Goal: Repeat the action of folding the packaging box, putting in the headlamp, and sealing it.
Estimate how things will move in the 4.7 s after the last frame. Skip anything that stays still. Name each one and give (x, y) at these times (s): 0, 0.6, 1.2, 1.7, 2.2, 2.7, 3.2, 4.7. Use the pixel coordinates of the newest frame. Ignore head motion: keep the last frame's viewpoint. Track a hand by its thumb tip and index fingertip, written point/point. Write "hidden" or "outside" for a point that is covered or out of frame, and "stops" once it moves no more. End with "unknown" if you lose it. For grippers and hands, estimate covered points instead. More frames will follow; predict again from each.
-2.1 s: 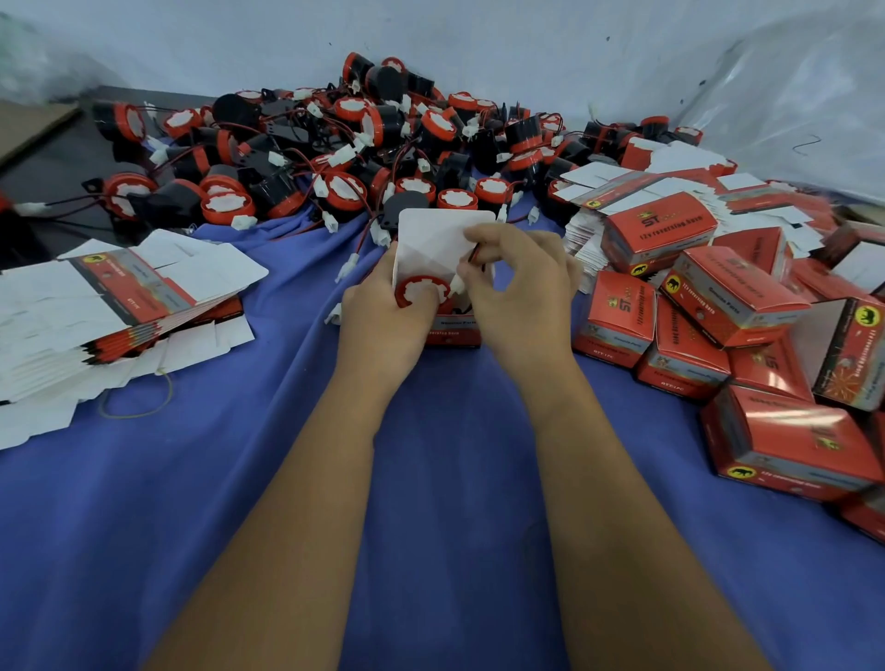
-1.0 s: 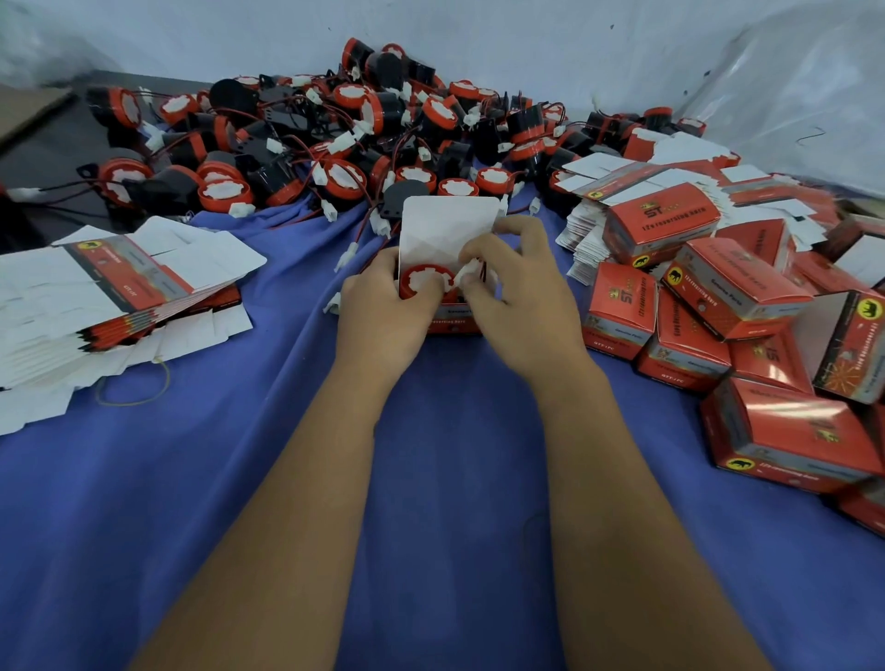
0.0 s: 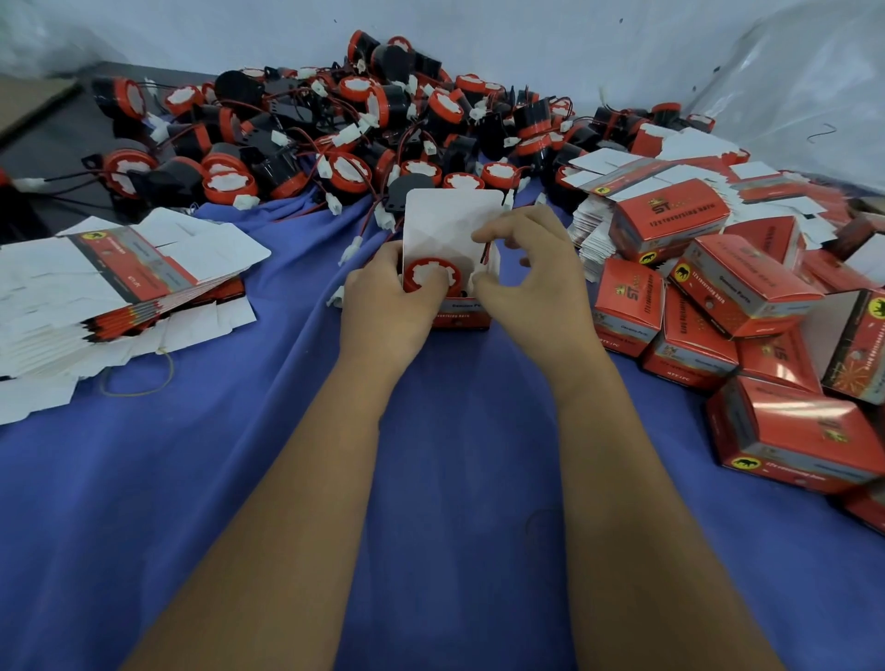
red packaging box: (452, 274) (451, 275) (450, 275) (450, 278) (448, 296) (448, 283) (451, 285) (446, 275)
left hand: (435, 265)/(432, 255) (443, 234)/(442, 238) (455, 263)/(439, 244) (415, 220)/(445, 231) (408, 269)/(429, 249) (430, 291)/(431, 243) (431, 278)/(431, 240) (436, 273)/(451, 249)
right hand: (480, 276)/(474, 241) (468, 275)/(458, 225) (496, 258)/(485, 232) (467, 264)/(487, 231) (483, 275)/(468, 260) (460, 309)/(461, 254) (466, 278)/(460, 247) (473, 274)/(460, 264)

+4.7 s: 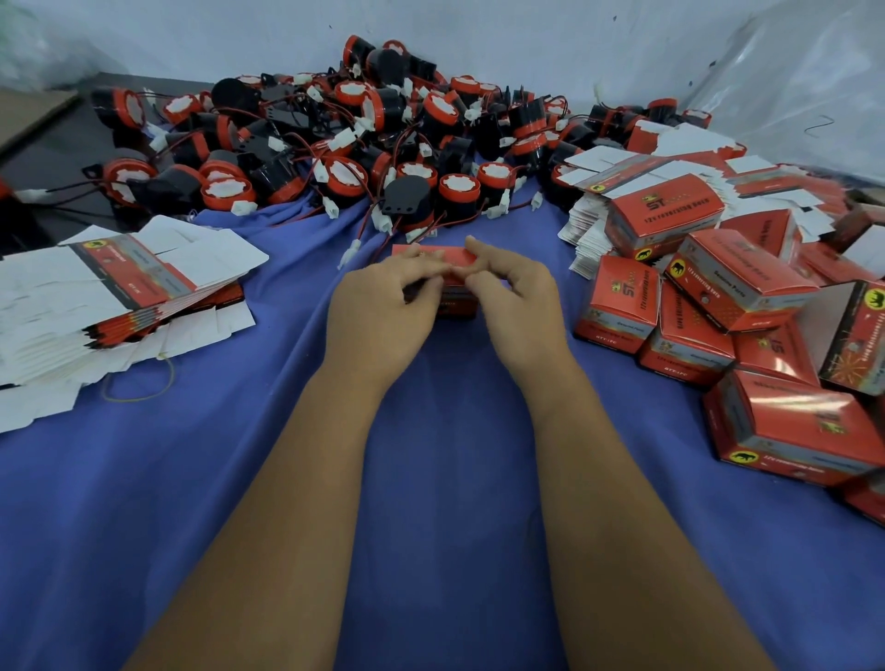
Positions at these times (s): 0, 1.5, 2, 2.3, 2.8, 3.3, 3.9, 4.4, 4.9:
red packaging box: (442, 275) (551, 271) stops
red packaging box: (133, 271) (133, 271) (296, 231) (394, 250) (399, 234) (426, 241) (430, 248) (420, 256) (433, 263)
left hand: (432, 274)/(447, 249) (269, 249)/(292, 224) (301, 250)/(310, 270) (411, 235)/(396, 189) (349, 184)/(341, 179) (382, 210)/(385, 158) (393, 209)/(399, 191) (328, 192)/(378, 161) (394, 217)/(409, 173)
right hand: (469, 274)/(457, 264) (429, 292)/(446, 258) (405, 282)/(412, 221) (456, 275)/(443, 275) (441, 252)/(441, 207) (427, 237)/(456, 179) (457, 218)/(451, 192) (423, 244)/(438, 214) (429, 269)/(440, 228)

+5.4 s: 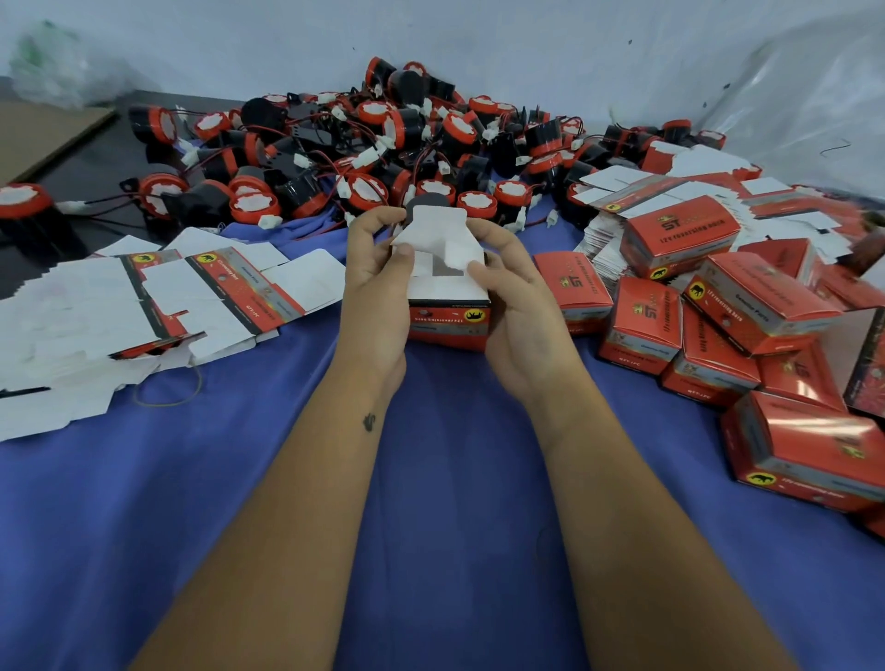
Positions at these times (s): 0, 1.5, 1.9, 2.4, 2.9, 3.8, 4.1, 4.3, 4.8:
red packaging box: (447, 284) (454, 253) (291, 217) (383, 222) (366, 215) (404, 202) (449, 198) (402, 219) (464, 278)
red and black headlamp: (476, 205) (476, 205) (476, 205) (476, 205) (478, 243) (461, 283) (511, 245) (533, 220) (615, 209)
left hand: (403, 249)/(407, 212) (430, 244)/(449, 242) (287, 242)/(307, 225) (368, 228)/(366, 231) (354, 226)/(360, 229) (406, 221)/(383, 205) (396, 205)/(466, 206) (365, 223)/(439, 219) (475, 303)/(433, 261)
right hand: (465, 270)/(459, 227) (508, 255)/(496, 209) (375, 335)/(362, 279) (450, 307)/(457, 287) (440, 337)/(428, 341) (419, 284)/(466, 276) (477, 271)/(507, 224) (499, 254)/(553, 199) (583, 242)/(620, 192)

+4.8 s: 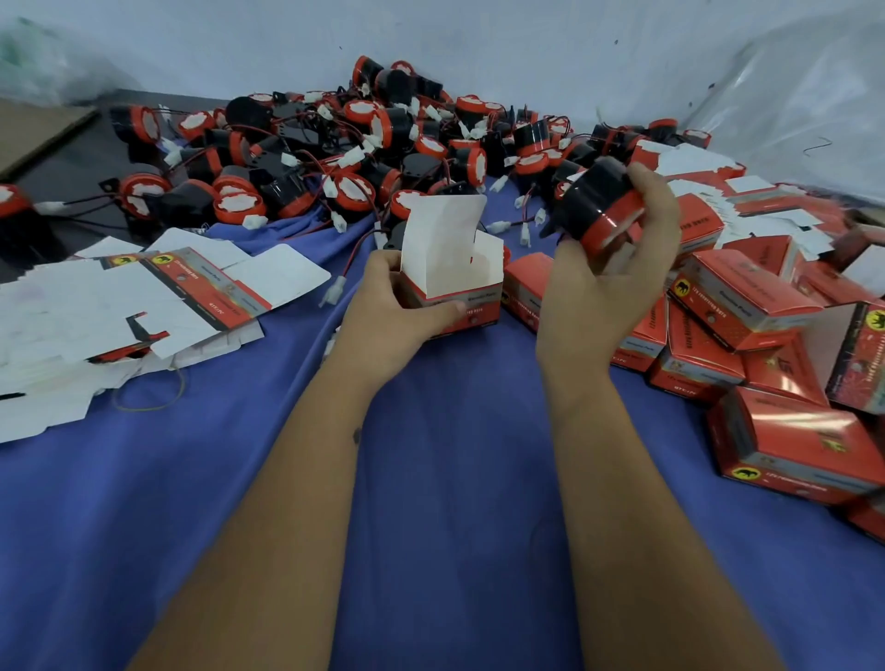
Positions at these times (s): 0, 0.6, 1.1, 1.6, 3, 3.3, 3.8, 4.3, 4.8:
red packaging box: (451, 277) (430, 283) (435, 284) (433, 291) (432, 296) (429, 306) (440, 313) (435, 291) (433, 290)
red and black headlamp: (600, 206) (443, 278) (427, 293) (423, 297) (416, 299) (416, 299) hidden hidden hidden
left hand: (463, 302)/(420, 260) (451, 330)/(439, 267) (433, 269)/(419, 243) (425, 290)/(421, 246) (400, 271)/(425, 250) (401, 291)/(414, 259) (410, 262)/(443, 253) (416, 289)/(422, 249) (421, 301)/(420, 249)
right hand: (569, 240)/(605, 190) (457, 298)/(411, 248) (474, 254)/(459, 233) (445, 262)/(432, 251) (456, 284)/(491, 224) (450, 301)/(437, 269) (472, 289)/(460, 278) (474, 293)/(451, 259) (449, 306)/(452, 259)

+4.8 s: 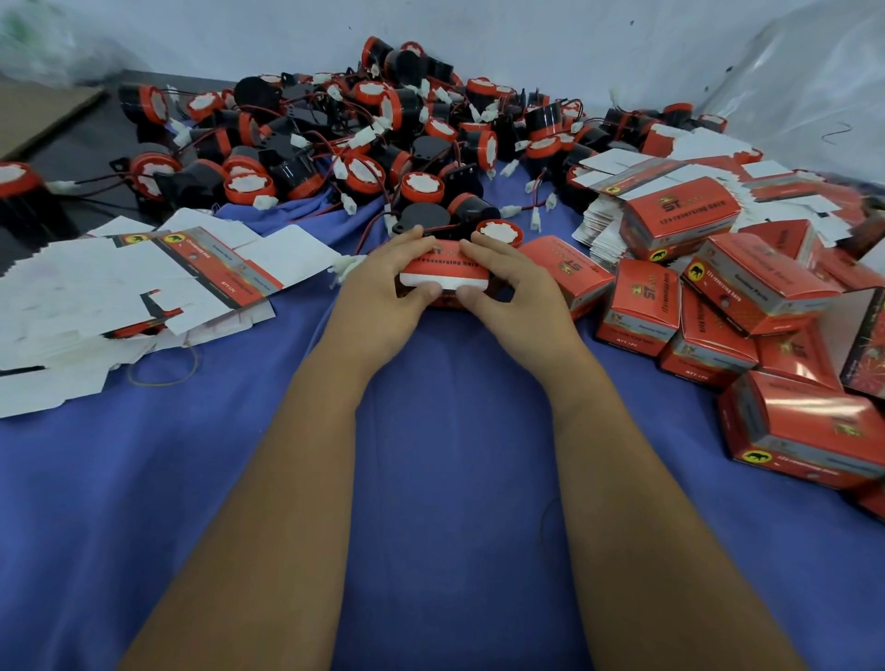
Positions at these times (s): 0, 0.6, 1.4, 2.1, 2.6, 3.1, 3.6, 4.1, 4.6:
red packaging box: (444, 273) (448, 282) (455, 262) (610, 218) (541, 198) stops
red packaging box: (216, 268) (216, 268) (216, 268) (216, 268) (201, 260) (358, 131) (406, 222) (438, 233) (468, 219)
left hand: (431, 283)/(431, 231) (417, 269)/(431, 228) (441, 284)/(449, 263) (453, 289)/(476, 276) (287, 302)/(264, 254) (393, 224)/(426, 226) (361, 196)/(322, 183) (387, 209)/(374, 166) (458, 215)/(422, 160)
right hand: (460, 289)/(463, 242) (471, 270)/(461, 249) (467, 290)/(459, 276) (584, 244)/(627, 210) (416, 290)/(409, 255) (441, 256)/(435, 235) (472, 289)/(447, 281) (476, 239)/(489, 179) (489, 214)/(500, 168)

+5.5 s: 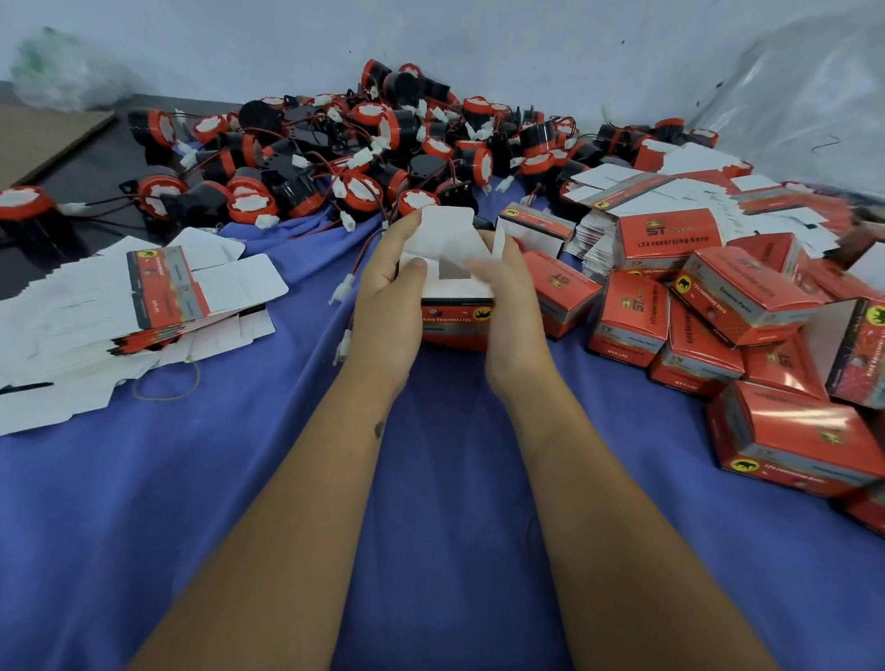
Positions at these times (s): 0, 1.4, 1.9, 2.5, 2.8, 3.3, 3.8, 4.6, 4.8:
red packaging box: (454, 279) (458, 297) (488, 265) (345, 203) (344, 209) (354, 218) (437, 280) (443, 278) (445, 279)
red and black headlamp: (463, 225) (463, 225) (463, 225) (463, 225) (457, 223) (485, 196) (469, 232) (430, 285) (428, 287)
left hand: (415, 262)/(424, 206) (439, 292)/(439, 230) (427, 237)/(472, 252) (349, 227)/(353, 212) (350, 230)/(362, 215) (375, 237)/(350, 237) (449, 333)/(424, 273) (438, 275)/(431, 260) (439, 272)/(430, 264)
right hand: (467, 258)/(453, 234) (489, 257)/(476, 235) (541, 225)/(520, 220) (528, 240)/(519, 216) (450, 249)/(452, 209) (488, 230)/(509, 215) (491, 255)/(497, 222) (494, 286)/(507, 282) (519, 335)/(536, 344)

